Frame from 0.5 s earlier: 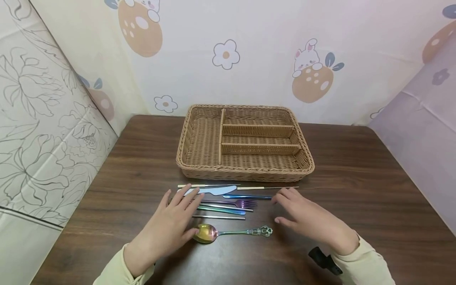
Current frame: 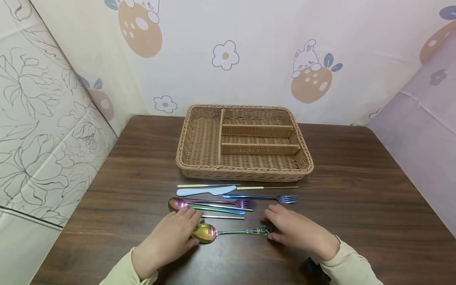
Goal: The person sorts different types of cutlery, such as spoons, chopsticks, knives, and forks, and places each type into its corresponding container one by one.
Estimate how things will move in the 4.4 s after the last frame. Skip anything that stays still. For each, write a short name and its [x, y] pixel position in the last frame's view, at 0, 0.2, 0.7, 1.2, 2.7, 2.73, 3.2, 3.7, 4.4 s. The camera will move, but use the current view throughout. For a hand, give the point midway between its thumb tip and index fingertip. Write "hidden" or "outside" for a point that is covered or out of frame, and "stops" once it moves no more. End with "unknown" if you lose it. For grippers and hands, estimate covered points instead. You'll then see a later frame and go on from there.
gold iridescent spoon with ornate handle: [232, 232] [232, 232] [232, 232] [232, 232] [243, 218] [243, 217] [246, 208] [251, 196] [257, 175]
left hand: [206, 229] [205, 232] [209, 234] [208, 238] [217, 226] [217, 225] [220, 214] [223, 202] [231, 179]
right hand: [274, 232] [272, 234] [272, 235] [274, 235] [284, 219] [284, 218] [286, 208] [289, 197] [297, 177]

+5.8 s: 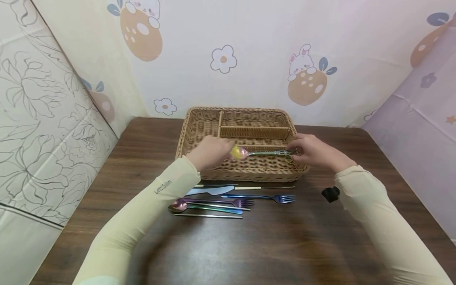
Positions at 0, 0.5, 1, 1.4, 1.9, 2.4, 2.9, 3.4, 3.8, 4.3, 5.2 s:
gold iridescent spoon with ornate handle: [262, 154] [262, 155] [261, 158] [259, 160] [258, 162] [257, 163] [256, 164] [256, 165] [255, 164] stops
left hand: [240, 155] [239, 160] [238, 161] [238, 162] [236, 161] [237, 162] [236, 161] [236, 162] [237, 159] [221, 163] [216, 186]
right hand: [297, 154] [295, 154] [293, 158] [291, 161] [289, 163] [288, 166] [287, 166] [287, 166] [287, 164] [287, 159] [281, 171]

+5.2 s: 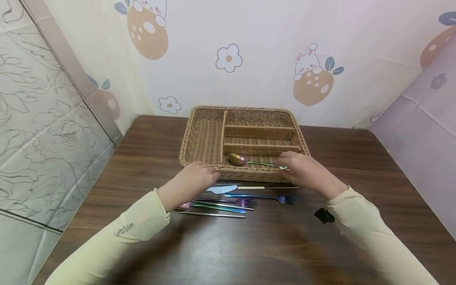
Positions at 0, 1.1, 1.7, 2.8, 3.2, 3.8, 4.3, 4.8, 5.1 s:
silver metal chopstick: [212, 215] [212, 215] [215, 214] [215, 213] [220, 204] [230, 192] [237, 177] [245, 166] [250, 160]
left hand: [221, 184] [197, 205] [191, 211] [191, 209] [192, 201] [199, 193] [205, 184] [216, 166] [220, 159]
right hand: [286, 170] [265, 198] [250, 217] [253, 217] [259, 209] [267, 193] [274, 181] [282, 169] [286, 163]

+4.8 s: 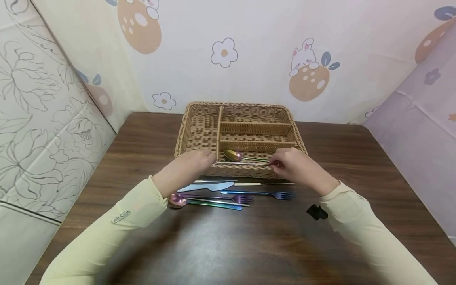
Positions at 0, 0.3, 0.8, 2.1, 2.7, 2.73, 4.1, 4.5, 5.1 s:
silver metal chopstick: [242, 163] [246, 158] [252, 146] [259, 131] [256, 128] [256, 128] [255, 128] [254, 129] [255, 134]
left hand: [212, 163] [216, 156] [223, 145] [237, 130] [236, 127] [236, 127] [237, 126] [236, 127] [237, 132]
right hand: [279, 166] [282, 160] [288, 150] [293, 133] [287, 131] [287, 131] [285, 128] [283, 129] [283, 132]

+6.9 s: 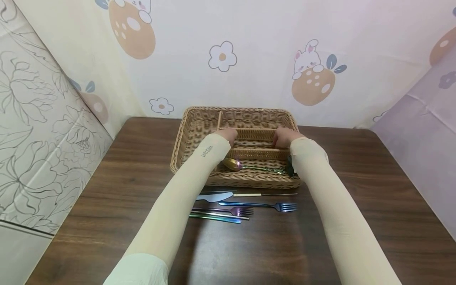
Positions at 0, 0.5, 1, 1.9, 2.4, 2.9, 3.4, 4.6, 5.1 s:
left hand: [237, 145] [238, 147] [237, 145] [227, 152] [213, 178] [192, 197] [182, 213] [174, 213] [174, 217]
right hand: [283, 145] [283, 148] [281, 145] [279, 141] [271, 150] [259, 168] [249, 194] [238, 223] [236, 223]

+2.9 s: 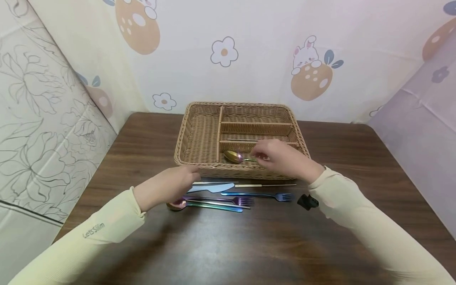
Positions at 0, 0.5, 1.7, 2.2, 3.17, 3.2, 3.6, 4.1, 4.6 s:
purple iridescent spoon with plain handle: [204, 205] [204, 205] [204, 206] [204, 206] [203, 210] [203, 210] [204, 208] [208, 201] [217, 192]
left hand: [197, 186] [187, 201] [179, 202] [179, 206] [176, 210] [175, 210] [175, 209] [184, 204] [193, 195]
right hand: [260, 158] [251, 183] [240, 211] [239, 212] [241, 212] [241, 212] [244, 211] [248, 203] [256, 194]

